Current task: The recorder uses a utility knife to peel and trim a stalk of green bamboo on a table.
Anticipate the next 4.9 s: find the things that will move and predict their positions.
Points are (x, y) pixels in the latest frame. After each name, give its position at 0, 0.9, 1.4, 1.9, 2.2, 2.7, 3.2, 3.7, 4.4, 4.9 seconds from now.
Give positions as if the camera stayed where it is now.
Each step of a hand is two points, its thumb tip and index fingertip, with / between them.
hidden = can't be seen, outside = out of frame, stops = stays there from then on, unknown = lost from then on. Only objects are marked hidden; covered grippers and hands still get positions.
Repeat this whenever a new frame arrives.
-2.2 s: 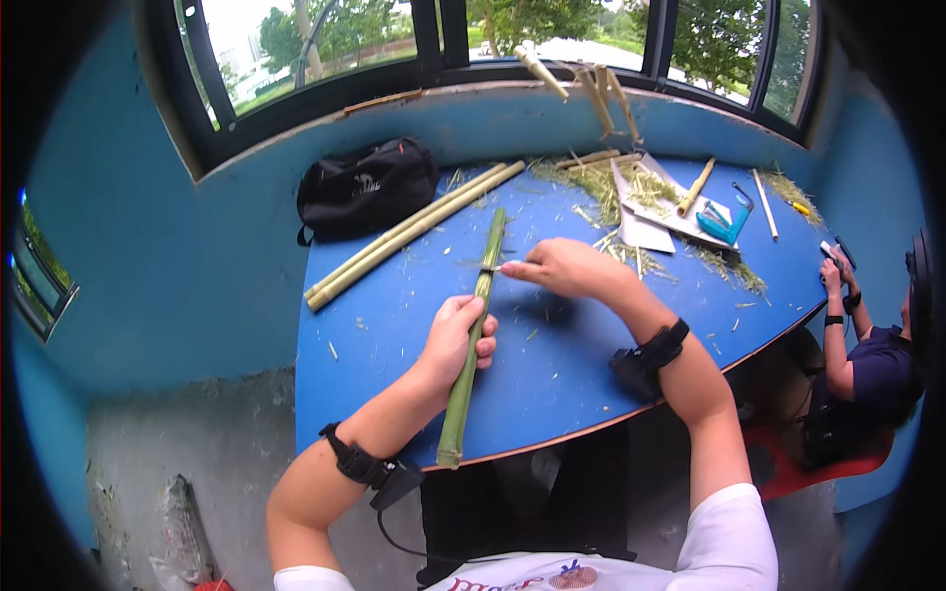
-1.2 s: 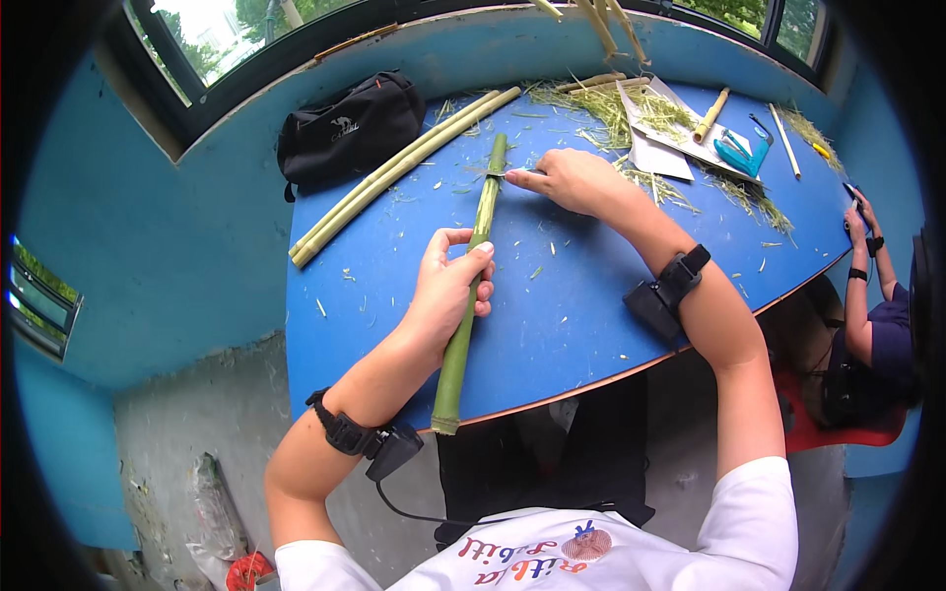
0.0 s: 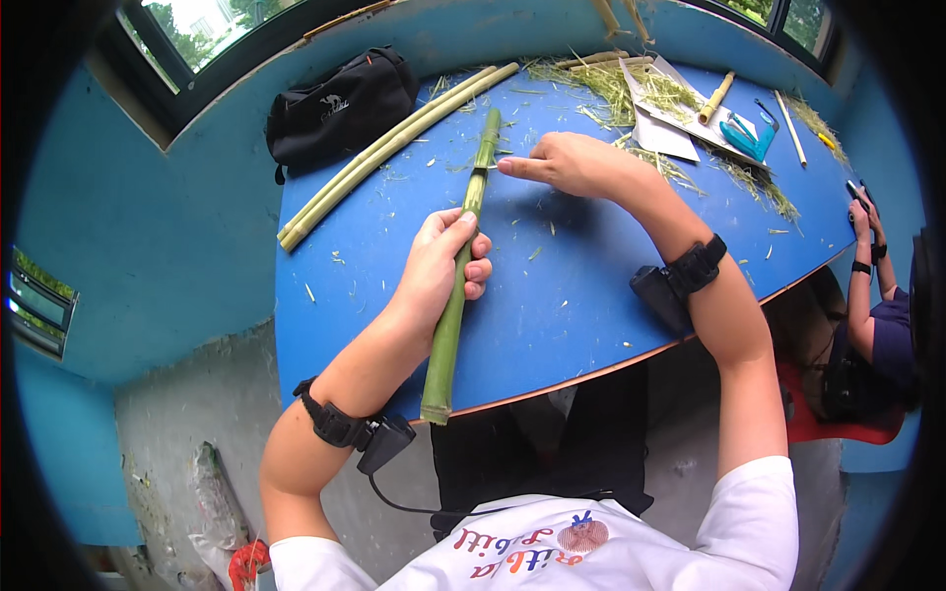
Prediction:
utility knife with teal and black handle: (514, 165) (504, 158) (518, 162) (507, 155) (510, 169) (517, 150) (509, 157) (506, 161) (506, 161) (517, 137)
left hand: (475, 215)/(477, 218) (467, 219)/(468, 221) (478, 217)/(481, 224) (475, 219)/(474, 221) (473, 216)/(471, 220) (485, 221)/(478, 223) (475, 225)/(473, 228) (464, 228)/(462, 229) (474, 225)/(470, 226) (484, 227)/(476, 227)
right hand: (502, 171)/(556, 185) (485, 168)/(540, 177) (506, 164)/(567, 178) (494, 162)/(549, 173) (496, 176)/(556, 184) (503, 156)/(566, 167) (494, 163)/(544, 172) (489, 172)/(539, 182) (487, 169)/(543, 176) (497, 146)/(552, 159)

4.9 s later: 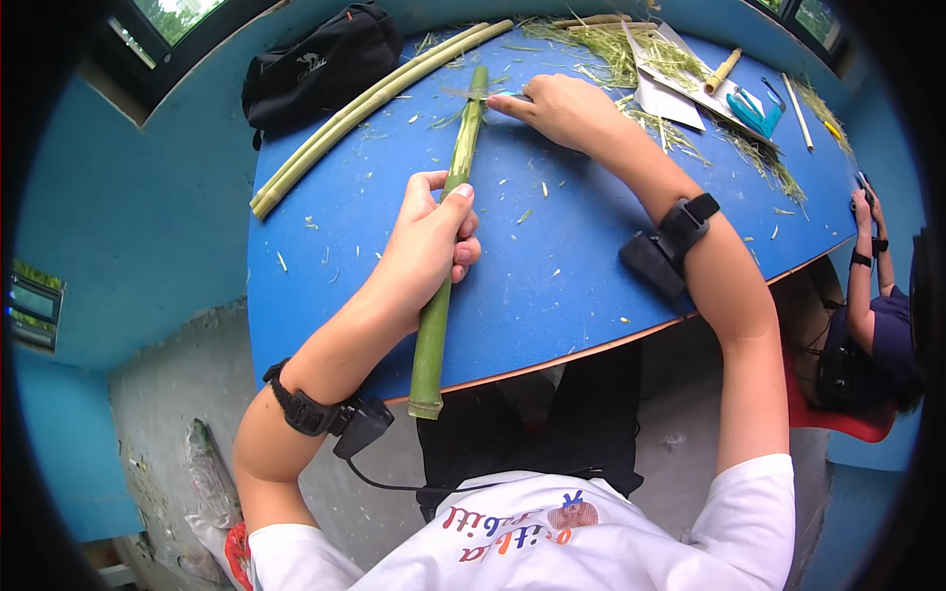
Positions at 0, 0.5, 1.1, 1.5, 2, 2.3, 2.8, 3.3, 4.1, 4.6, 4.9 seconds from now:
green bamboo stalk: (449, 242) (454, 246) (447, 242) (450, 246) (446, 246) (445, 247) (441, 248) (446, 254) (436, 250) (427, 255) (434, 263)
utility knife with teal and black handle: (513, 98) (512, 100) (508, 119) (517, 96) (509, 127) (509, 113) (514, 117) (522, 98) (518, 98) (501, 136) (504, 129)
left hand: (476, 189)/(468, 189) (480, 188)/(471, 189) (474, 186)/(466, 187) (481, 184)/(472, 185) (470, 172)/(470, 192) (456, 170)/(481, 184) (452, 171)/(477, 183) (462, 177)/(480, 190) (449, 176)/(475, 188) (437, 169)/(474, 177) (468, 170)/(468, 195)
right hand: (491, 106)/(550, 122) (494, 110)/(554, 127) (488, 125)/(552, 139) (497, 109)/(555, 125) (489, 134)/(558, 147) (491, 119)/(555, 135) (497, 120)/(566, 137) (502, 107)/(563, 122) (496, 107)/(551, 122) (487, 143)/(562, 151) (490, 140)/(561, 148)

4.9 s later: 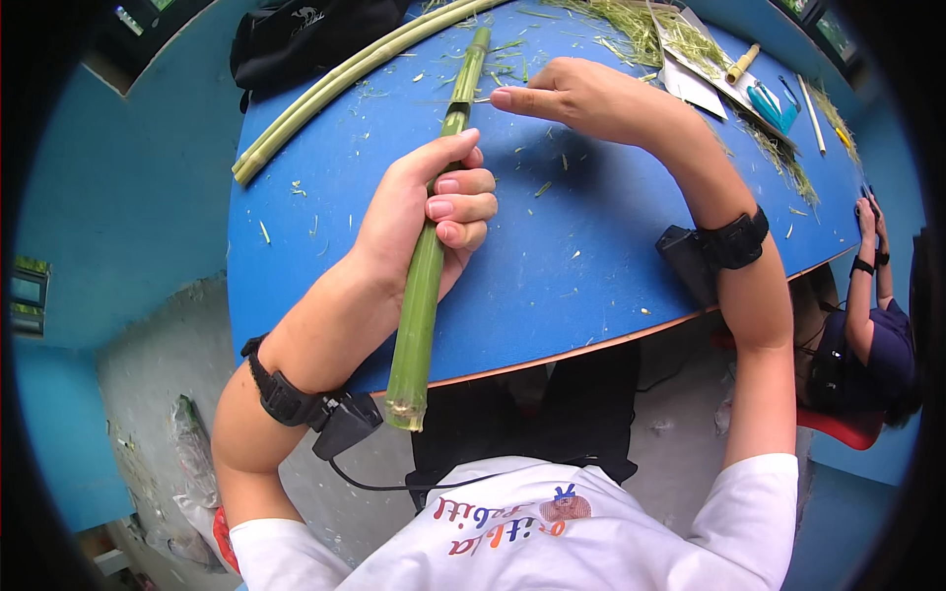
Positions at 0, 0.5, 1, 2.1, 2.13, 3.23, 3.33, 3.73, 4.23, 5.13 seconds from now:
green bamboo stalk: (432, 230) (412, 214) (436, 213) (494, 210) (497, 210) (507, 215) (499, 214) (454, 191) (446, 178) (473, 197)
utility knife with teal and black handle: (511, 93) (493, 62) (497, 100) (546, 88) (550, 90) (572, 97) (564, 93) (504, 68) (492, 50) (521, 51)
left hand: (473, 132)/(473, 159) (444, 141)/(444, 168) (460, 129)/(468, 157) (528, 147)/(515, 161) (531, 149)/(519, 162) (534, 141)/(537, 160) (527, 139)/(531, 158) (475, 122)/(481, 139) (469, 129)/(478, 143) (510, 150)/(505, 167)
right hand: (497, 104)/(570, 118) (470, 79)/(530, 92) (478, 111)/(548, 125) (536, 106)/(590, 110) (544, 109)/(591, 111) (575, 108)/(594, 109) (570, 101)/(586, 102) (524, 77)/(532, 77) (515, 62)/(517, 61) (545, 63)/(552, 64)

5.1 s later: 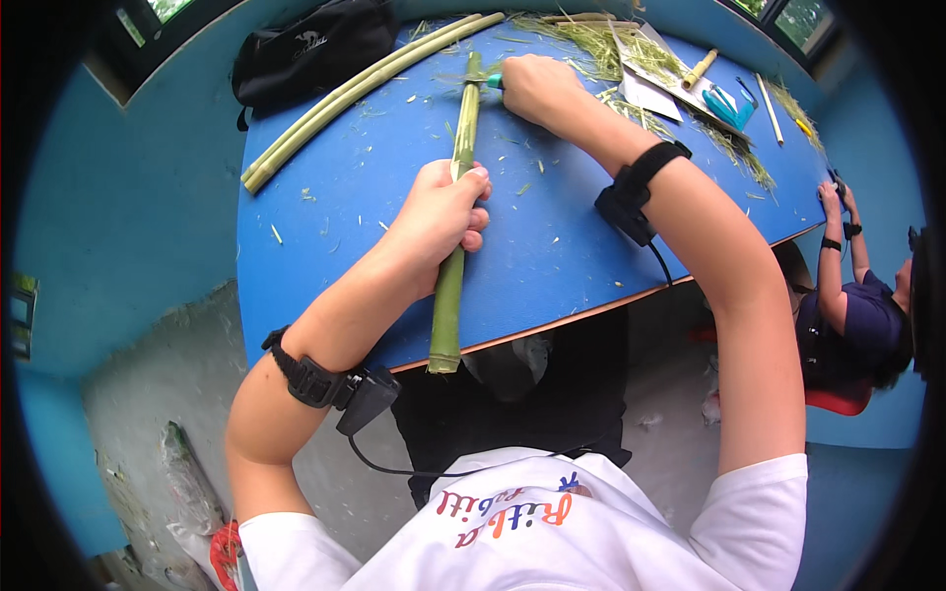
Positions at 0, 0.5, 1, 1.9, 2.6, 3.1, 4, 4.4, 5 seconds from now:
green bamboo stalk: (458, 214) (465, 213) (456, 229) (446, 223) (439, 220) (436, 235) (443, 240) (439, 237) (438, 234)
utility knife with teal and black handle: (497, 80) (514, 102) (518, 89) (532, 81) (543, 71) (510, 137) (512, 123) (498, 159) (498, 100)
left hand: (490, 170)/(486, 186) (480, 157)/(490, 177) (475, 186)/(490, 200) (462, 190)/(480, 206) (458, 178)/(473, 200) (465, 173)/(465, 200) (452, 201)/(488, 193) (449, 198)/(483, 186) (450, 209)/(481, 198)
right hand: (518, 90)/(525, 91) (523, 113)/(541, 111) (499, 109)/(511, 96) (552, 66)/(580, 77) (560, 66)/(589, 69) (501, 158)/(520, 143) (554, 110)/(566, 112) (518, 168)/(523, 159) (544, 88)/(553, 92)

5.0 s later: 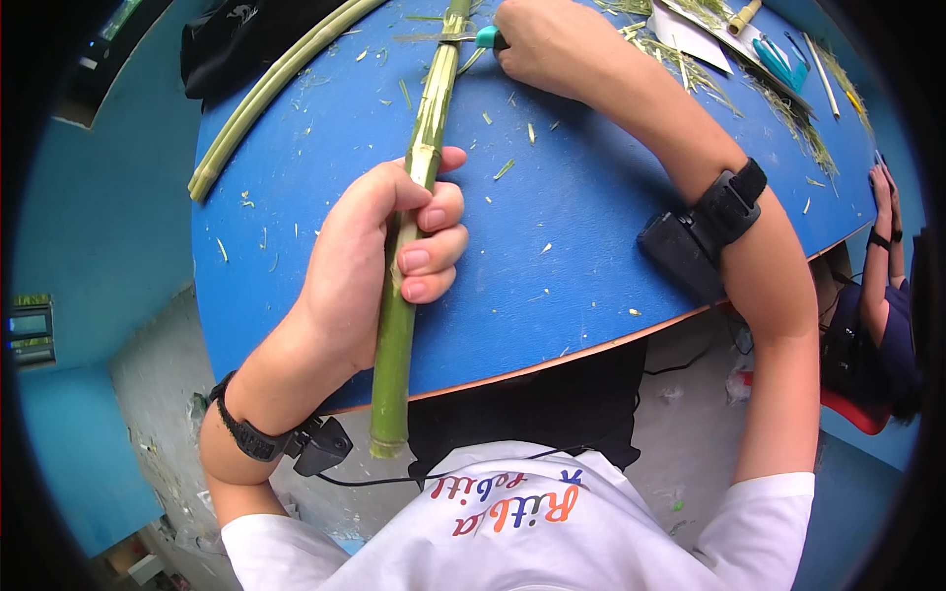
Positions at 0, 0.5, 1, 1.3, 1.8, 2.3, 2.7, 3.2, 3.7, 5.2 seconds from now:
green bamboo stalk: (411, 216) (409, 210) (453, 179) (449, 158) (458, 158) (424, 156) (440, 152) (486, 163) (458, 155) (440, 170)
utility knife with teal and black handle: (491, 37) (479, 108) (512, 51) (492, 34) (516, 72) (474, 46) (486, 113) (538, 48) (520, 82) (556, 20)
left hand: (420, 186)/(465, 164) (448, 163)/(460, 165) (490, 145)/(486, 141) (482, 136)/(480, 128) (496, 155)/(491, 144) (461, 155)/(458, 144) (474, 145)/(470, 138) (521, 162)/(516, 153) (493, 153)/(490, 144) (471, 166)/(480, 152)
right hand: (548, 20)/(560, 25) (512, 112)/(524, 107) (536, 58)/(545, 56) (518, 38)/(525, 36) (544, 81)/(551, 82) (501, 55)/(509, 55) (511, 129)/(519, 127) (556, 64)/(564, 66) (546, 96)/(556, 94) (539, 55)/(573, 58)

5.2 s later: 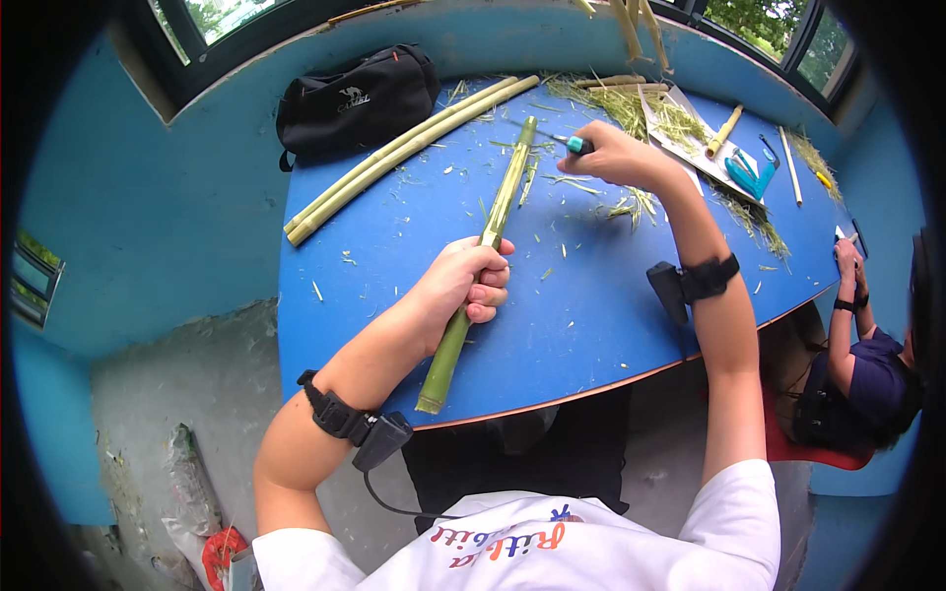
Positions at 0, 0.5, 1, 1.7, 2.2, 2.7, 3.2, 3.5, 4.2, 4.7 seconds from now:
green bamboo stalk: (480, 266) (451, 278) (459, 279) (465, 273) (474, 254) (450, 256) (467, 268) (478, 275) (497, 276) (454, 256)
utility knife with teal and black handle: (578, 145) (531, 158) (527, 169) (524, 160) (553, 108) (550, 138) (551, 160) (557, 160) (580, 131) (551, 155)
left hand: (506, 265)/(513, 255) (471, 291)/(480, 280) (477, 301)/(484, 289) (483, 296)/(492, 282) (486, 286)/(499, 270) (469, 273)/(479, 260) (480, 261)/(491, 272) (497, 256)/(509, 268) (523, 252)/(531, 265) (463, 236)/(486, 239)
right hand: (562, 175)/(587, 179) (524, 178)/(532, 159) (524, 181)/(526, 171) (522, 178)/(519, 166) (542, 118)/(548, 124) (539, 146)/(554, 148) (568, 177)/(571, 174) (575, 173)/(579, 172) (592, 141)/(602, 141) (532, 177)/(557, 152)

